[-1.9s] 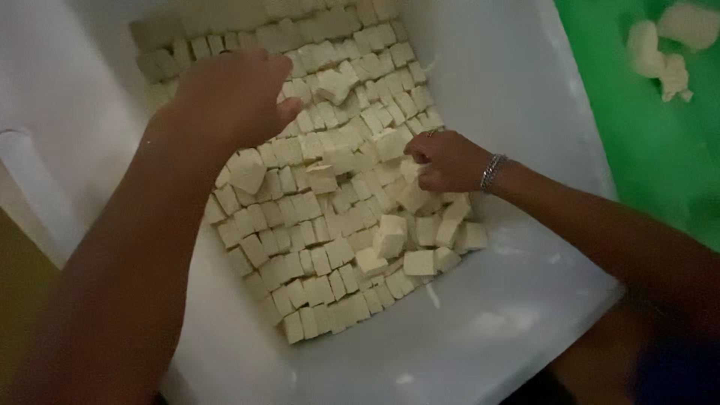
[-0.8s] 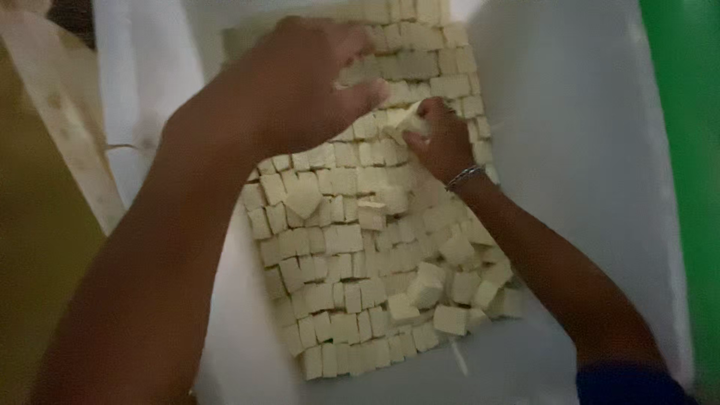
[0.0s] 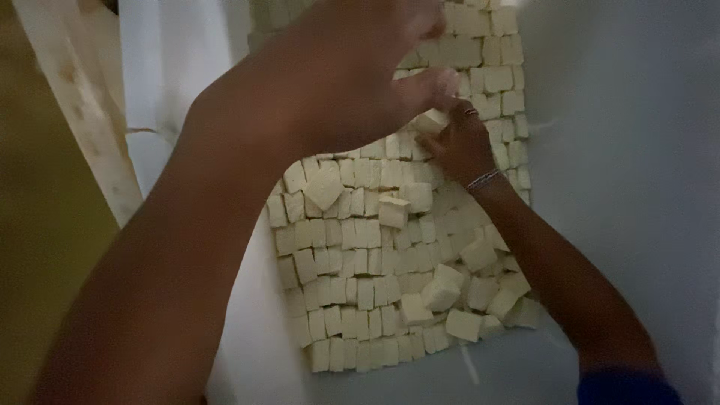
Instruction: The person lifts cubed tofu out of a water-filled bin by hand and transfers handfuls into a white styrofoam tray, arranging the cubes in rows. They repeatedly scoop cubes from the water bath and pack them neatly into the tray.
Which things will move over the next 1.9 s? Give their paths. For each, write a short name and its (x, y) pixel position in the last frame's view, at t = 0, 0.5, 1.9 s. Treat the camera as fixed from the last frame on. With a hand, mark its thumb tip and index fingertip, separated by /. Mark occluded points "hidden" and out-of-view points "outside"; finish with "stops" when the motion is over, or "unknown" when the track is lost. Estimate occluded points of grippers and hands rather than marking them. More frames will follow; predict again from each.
small bunch of tofu cubes: (432, 121) (383, 157) hidden
left hand: (455, 92)/(431, 39) (482, 66)/(456, 34) outside
right hand: (426, 137)/(449, 107) (369, 174)/(389, 139) outside

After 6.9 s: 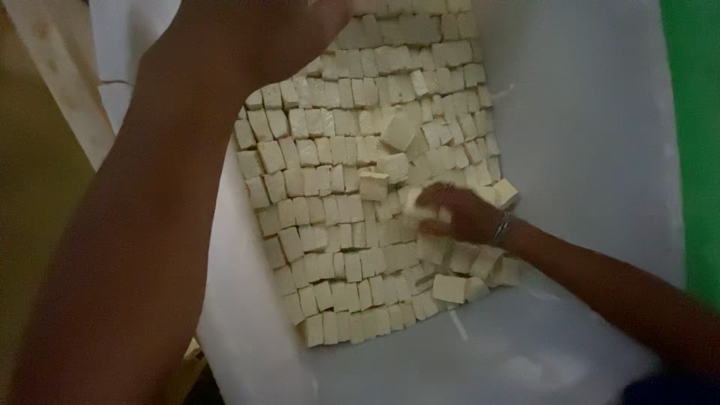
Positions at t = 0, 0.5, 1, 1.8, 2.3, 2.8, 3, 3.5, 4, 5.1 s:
stack of tofu cubes: (416, 202) (400, 126) (395, 119) (362, 184) (357, 180) (372, 42) (383, 50) (379, 54) (375, 47) (378, 59)
right hand: (425, 221)/(421, 202) (395, 148)/(408, 117) (393, 147)/(399, 117) (375, 198)/(356, 190) (370, 183)/(349, 179) (366, 75)/(379, 31) (373, 73)/(391, 40) (379, 69)/(389, 40) (376, 66)/(386, 35) (366, 88)/(381, 48)

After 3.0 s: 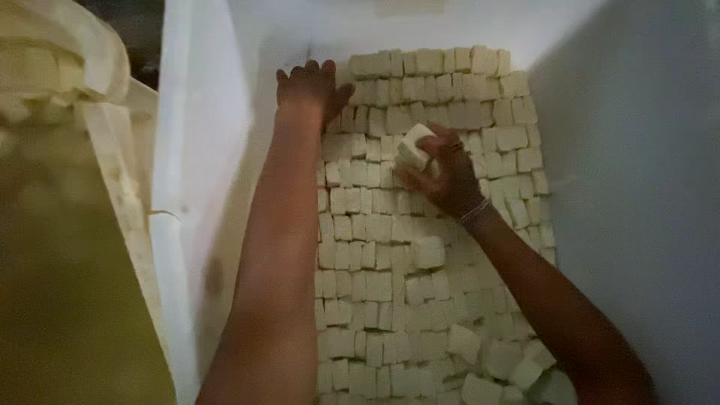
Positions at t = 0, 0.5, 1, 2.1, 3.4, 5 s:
stack of tofu cubes: (416, 150) (410, 156) (406, 152) (412, 156) (301, 44) hidden
left hand: (348, 85)/(323, 69) (342, 88)/(319, 77) (335, 84)/(311, 71) (338, 83)/(319, 73) (355, 95)/(326, 85) unknown
right hand: (406, 169)/(424, 142) (410, 168)/(420, 145) (406, 167)/(416, 143) (400, 180)/(413, 149) (322, 74)/(295, 52) (491, 185)/(487, 177)

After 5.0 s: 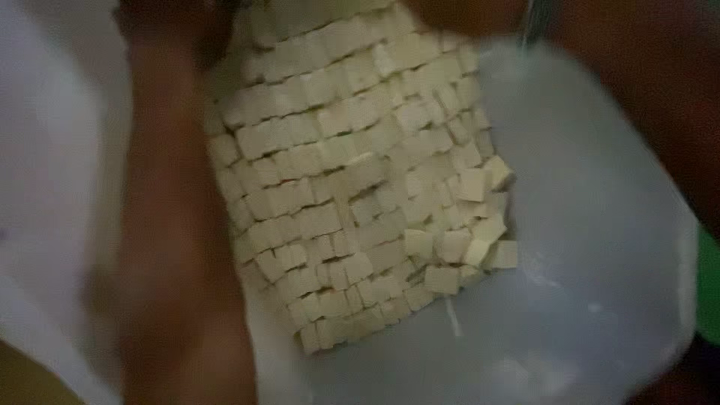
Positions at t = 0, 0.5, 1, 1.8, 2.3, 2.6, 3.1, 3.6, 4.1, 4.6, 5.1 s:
white tofu cube: (496, 172) (496, 172) (496, 172) (496, 172) (496, 172) (496, 172) (496, 172) (496, 172) (473, 163) (458, 172) (445, 180)
right hand: (422, 62)/(416, 53) (474, 256)/(459, 240) (458, 237)/(452, 212) (437, 260)/(439, 234) (449, 230)/(457, 202) (471, 242)/(483, 243) (485, 267)/(486, 255) (506, 247)/(495, 234) (492, 198)/(494, 174) (459, 207)/(452, 186) (468, 202)/(450, 178)

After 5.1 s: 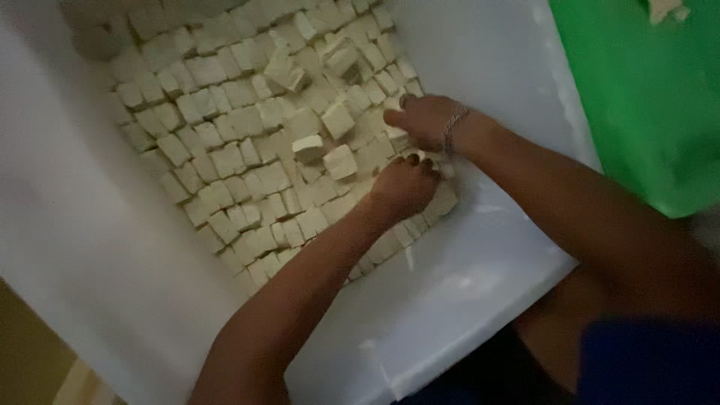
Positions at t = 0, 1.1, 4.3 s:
white tofu cube: (397, 133) (451, 109) hidden
left hand: (427, 188)/(426, 177) (414, 98)/(435, 121) (217, 52)/(195, 39)
right hand: (414, 139)/(394, 120) (456, 132)/(449, 91) (446, 221)/(435, 217)

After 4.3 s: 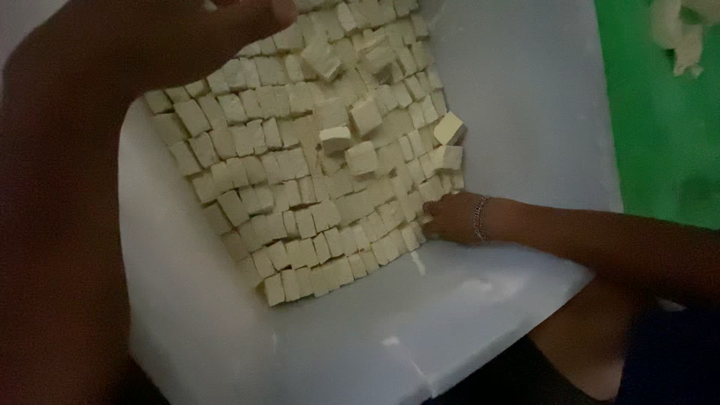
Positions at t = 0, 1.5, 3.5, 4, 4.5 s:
white tofu cube: (366, 115) (366, 115) (381, 224) (386, 243) (387, 244)
left hand: (282, 15)/outside (305, 28)/outside unknown
right hand: (446, 234)/(434, 229) (434, 156)/(436, 130) (406, 240)/(371, 215) (423, 250)/(389, 250) (375, 183)/(372, 174)

